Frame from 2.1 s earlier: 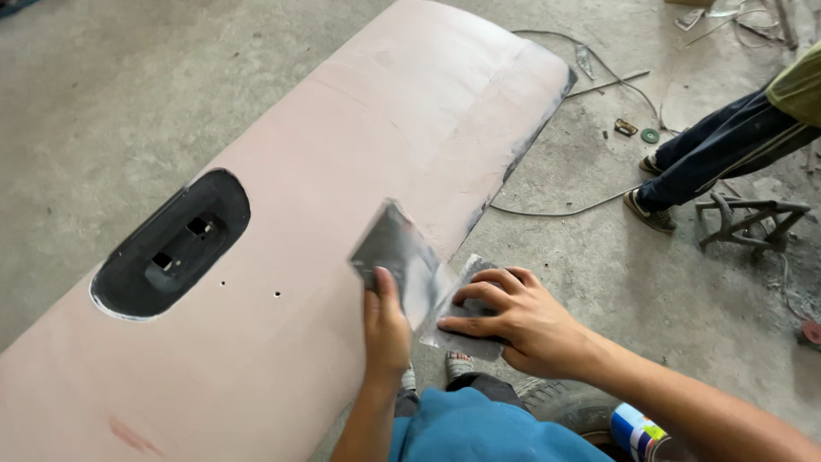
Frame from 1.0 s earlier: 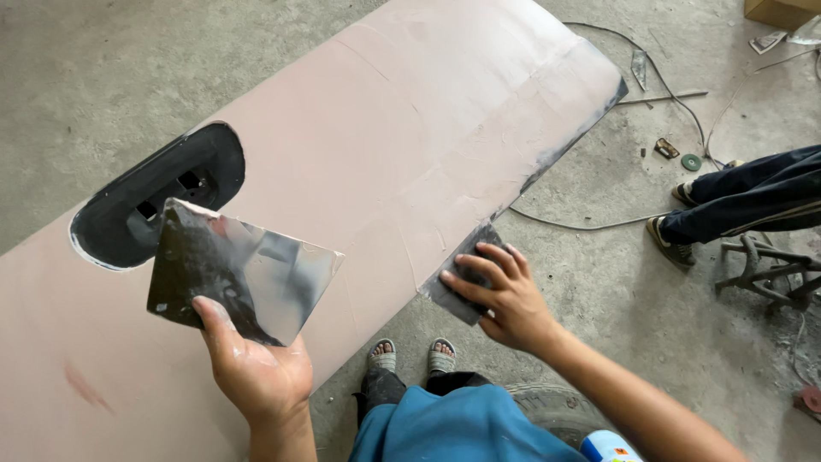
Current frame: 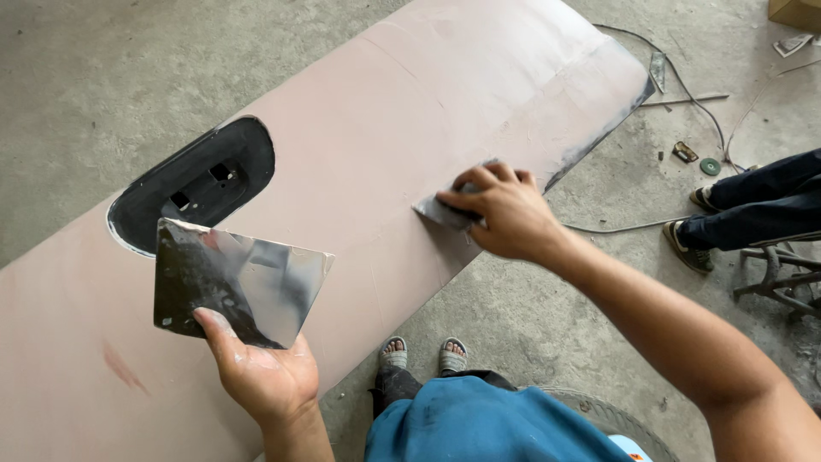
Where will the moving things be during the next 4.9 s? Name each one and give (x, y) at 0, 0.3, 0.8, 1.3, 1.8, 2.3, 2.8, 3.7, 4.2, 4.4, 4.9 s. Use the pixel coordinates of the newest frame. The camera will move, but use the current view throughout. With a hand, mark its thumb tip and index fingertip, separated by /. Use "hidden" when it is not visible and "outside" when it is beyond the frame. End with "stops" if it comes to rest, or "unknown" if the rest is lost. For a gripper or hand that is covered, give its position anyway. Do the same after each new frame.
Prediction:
large shiny metal putty blade: (240, 282) (246, 274) (373, 267) (502, 269) (373, 235) (299, 256) (294, 249) (267, 271) (273, 265) (267, 270) (252, 286)
small gray putty spreader: (455, 201) (478, 262) (536, 294) (623, 285) (532, 262) (489, 159) (506, 250) (475, 193) (495, 269) (511, 259) (476, 172)
left hand: (198, 312)/(209, 267) (205, 303)/(215, 258) (333, 285)/(346, 253) (464, 264)/(486, 244) (352, 248)/(363, 228) (265, 272)/(269, 238) (261, 263)/(268, 231) (228, 294)/(236, 255) (234, 288)/(242, 249) (231, 293)/(236, 249) (215, 310)/(222, 272)
right hand: (478, 222)/(443, 197) (494, 287)/(453, 260) (540, 328)/(521, 294) (625, 318)/(577, 277) (565, 290)/(502, 269) (512, 176)/(475, 154) (506, 279)/(484, 246) (492, 211)/(467, 183) (505, 303)/(475, 268) (520, 285)/(488, 250) (493, 192)/(469, 164)

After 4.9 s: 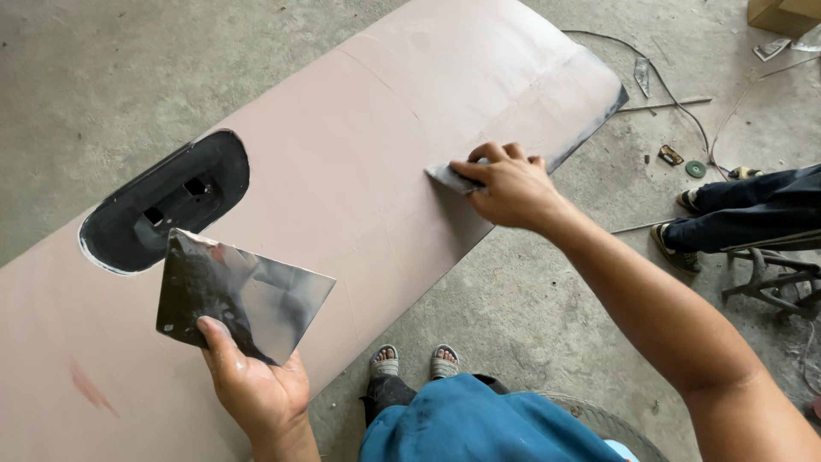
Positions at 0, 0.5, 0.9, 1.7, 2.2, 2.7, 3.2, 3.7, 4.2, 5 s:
large shiny metal putty blade: (240, 295) (260, 284) (369, 270) (480, 258) (305, 270) (295, 275) (261, 305) (362, 335) (517, 291) (270, 316)
small gray putty spreader: (459, 177) (481, 273) (543, 294) (570, 289) (501, 164) (507, 213) (493, 267) (455, 382) (648, 298) (479, 154)
left hand: (203, 319)/(210, 283) (224, 306)/(229, 271) (332, 287)/(344, 263) (464, 274)/(467, 279) (274, 288)/(274, 266) (260, 292)/(265, 266) (260, 281)/(273, 246) (408, 266)/(426, 252) (490, 286)/(500, 283) (237, 332)/(241, 311)
right hand: (476, 196)/(452, 170) (490, 304)/(461, 271) (547, 329)/(523, 290) (585, 313)/(536, 297) (523, 190)/(474, 172) (520, 238)/(482, 215) (506, 309)/(471, 274) (484, 440)/(467, 428) (670, 355)/(598, 308) (489, 176)/(471, 149)

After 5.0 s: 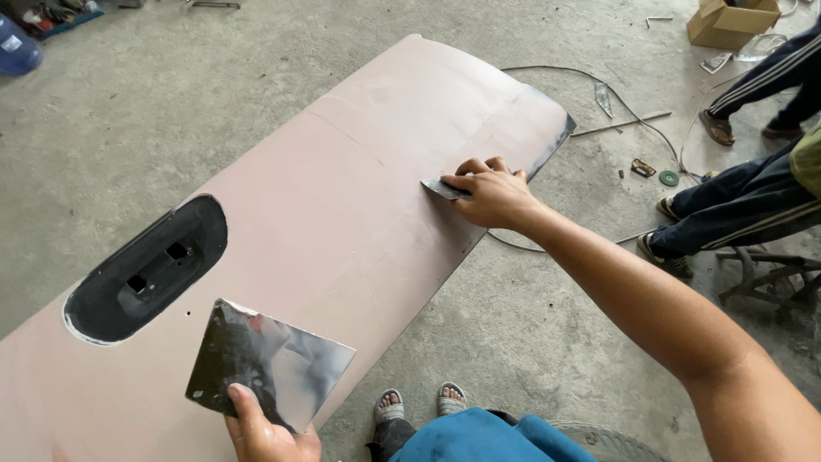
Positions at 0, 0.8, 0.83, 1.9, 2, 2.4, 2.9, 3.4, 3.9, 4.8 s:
large shiny metal putty blade: (266, 364) (266, 346) (267, 345) (254, 352) (252, 350) (255, 343) (261, 347) (271, 337) (477, 298) (329, 251)
small gray putty spreader: (452, 186) (485, 301) (488, 291) (462, 261) (464, 275) (485, 278) (452, 170) (506, 242) (573, 316) (500, 173)
left hand: (234, 385)/(237, 363) (237, 365)/(240, 339) (236, 365)/(240, 340) (222, 377)/(225, 351) (221, 377)/(223, 351) (224, 373)/(225, 346) (229, 372)/(233, 348) (246, 359)/(244, 340) (448, 296)/(466, 275) (314, 272)/(305, 257)
right hand: (463, 205)/(444, 182) (493, 321)/(460, 292) (493, 315)/(464, 287) (465, 290)/(439, 264) (465, 306)/(441, 279) (491, 305)/(462, 280) (457, 186)/(440, 171) (515, 273)/(479, 257) (575, 352)/(541, 319) (523, 178)/(477, 178)

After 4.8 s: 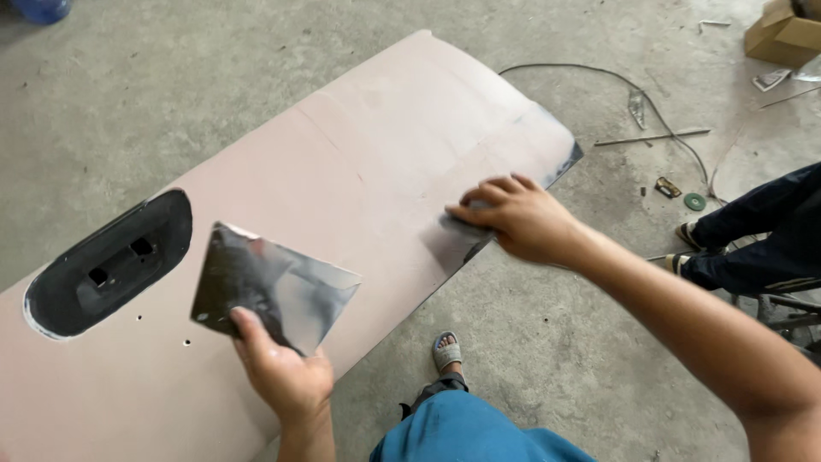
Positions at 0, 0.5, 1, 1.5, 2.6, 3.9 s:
large shiny metal putty blade: (269, 286) (246, 308) (251, 306) (252, 313) (255, 330) (450, 346)
small gray putty spreader: (470, 216) (463, 237) (480, 266) (436, 196) (448, 216) (502, 393)
left hand: (243, 312)/(247, 287) (210, 326)/(214, 293) (218, 325)/(223, 287) (217, 330)/(220, 298) (215, 357)/(219, 321) (421, 347)/(451, 333)
right hand: (493, 224)/(444, 218) (484, 252)/(437, 244) (491, 283)/(451, 258) (460, 208)/(426, 189) (457, 228)/(428, 211) (513, 442)/(495, 417)

